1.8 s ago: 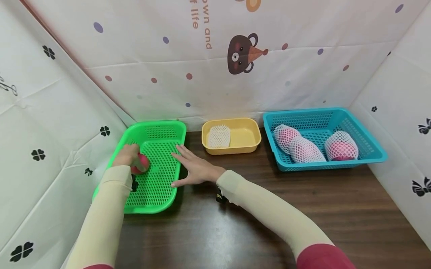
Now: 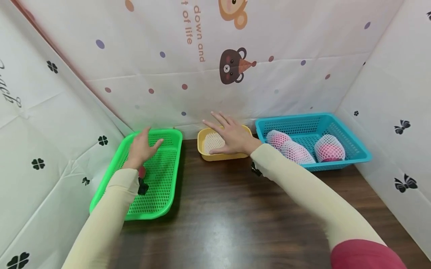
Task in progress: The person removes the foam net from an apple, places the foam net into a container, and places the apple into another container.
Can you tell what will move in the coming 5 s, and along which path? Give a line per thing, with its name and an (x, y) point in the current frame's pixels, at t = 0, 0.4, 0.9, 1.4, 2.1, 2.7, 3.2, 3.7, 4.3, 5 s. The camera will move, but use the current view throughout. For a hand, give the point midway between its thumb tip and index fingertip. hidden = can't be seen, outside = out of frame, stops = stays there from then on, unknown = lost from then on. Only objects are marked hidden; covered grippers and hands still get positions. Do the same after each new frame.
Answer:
pink-red apple: (330, 151) (330, 151) (330, 151) (330, 151) (330, 151) (330, 151) (330, 151) (330, 151) (330, 151) (318, 149)
white foam net: (329, 147) (329, 147) (329, 147) (329, 147) (329, 147) (329, 147) (329, 147) (329, 147) (329, 147) (314, 145)
left hand: (155, 133) (167, 131) (184, 130) (201, 131) (221, 137) (235, 142) (248, 144) (257, 148) (268, 153) (273, 155)
right hand: (208, 137) (218, 134) (236, 127) (258, 124) (283, 124) (300, 127) (311, 129) (318, 134) (320, 139) unknown

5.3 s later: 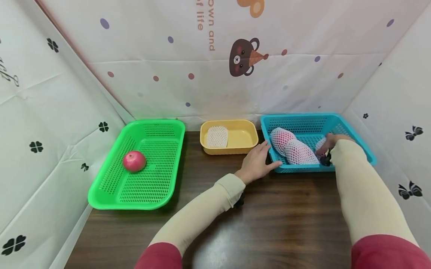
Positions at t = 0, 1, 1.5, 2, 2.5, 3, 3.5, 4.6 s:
pink-red apple: (325, 149) (323, 148) (322, 141) (322, 134) (321, 127) (318, 125) (321, 125) (302, 124)
white foam net: (323, 146) (321, 145) (321, 139) (320, 133) (319, 127) (317, 124) (320, 124) (302, 124)

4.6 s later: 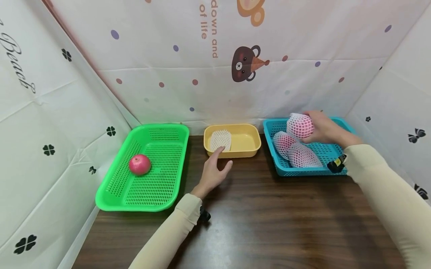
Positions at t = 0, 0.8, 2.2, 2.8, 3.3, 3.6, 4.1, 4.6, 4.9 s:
pink-red apple: (302, 126) (284, 133) (251, 148) (241, 159) (236, 165) (233, 168) (230, 170) stops
white foam net: (300, 126) (282, 132) (249, 147) (240, 158) (235, 165) (232, 168) (228, 170) stops
left hand: (229, 154) (218, 156) (212, 156) stops
right hand: (303, 128) (286, 133) (253, 148) (243, 159) (238, 166) (235, 168) (232, 171) stops

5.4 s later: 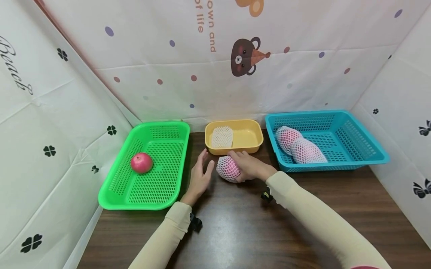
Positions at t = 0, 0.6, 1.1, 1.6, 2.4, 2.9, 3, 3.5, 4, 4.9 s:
white foam net: (228, 168) (228, 169) (230, 171) (232, 172) (237, 172) (238, 174) (238, 174) (238, 174) (238, 174) (234, 173)
left hand: (210, 155) (213, 159) (218, 165) (222, 169) (228, 169) (231, 169) (231, 169) (230, 170) (229, 170) (226, 170)
right hand: (232, 168) (231, 168) (235, 168) (235, 167) (240, 168) (244, 169) (244, 170) (245, 170) (243, 172) (241, 170)

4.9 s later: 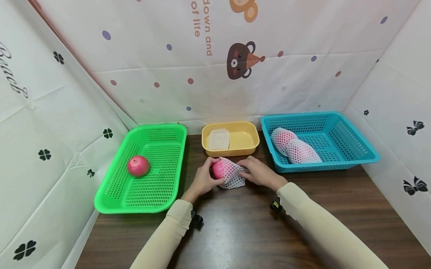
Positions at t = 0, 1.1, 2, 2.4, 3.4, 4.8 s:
pink-red apple: (221, 170) (209, 174) stops
white foam net: (232, 174) (229, 170) (229, 152) (228, 145) (239, 130) (237, 136)
left hand: (223, 171) (211, 175) stops
right hand: (238, 172) (237, 163) (235, 145) (236, 142) (245, 131) (235, 139)

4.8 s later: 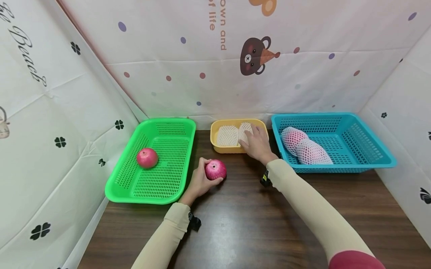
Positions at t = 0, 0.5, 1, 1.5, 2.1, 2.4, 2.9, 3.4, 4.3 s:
pink-red apple: (215, 170) (216, 170) (217, 169) (218, 170) (218, 167) (215, 162) (207, 150) (191, 136) (166, 136)
left hand: (217, 171) (217, 171) (221, 169) (224, 172) (221, 169) (219, 164) (212, 151) (194, 138) (168, 136)
right hand: (244, 136) (240, 141) (240, 142) (241, 140) (236, 146) (233, 149) (223, 153) (213, 158) (191, 163)

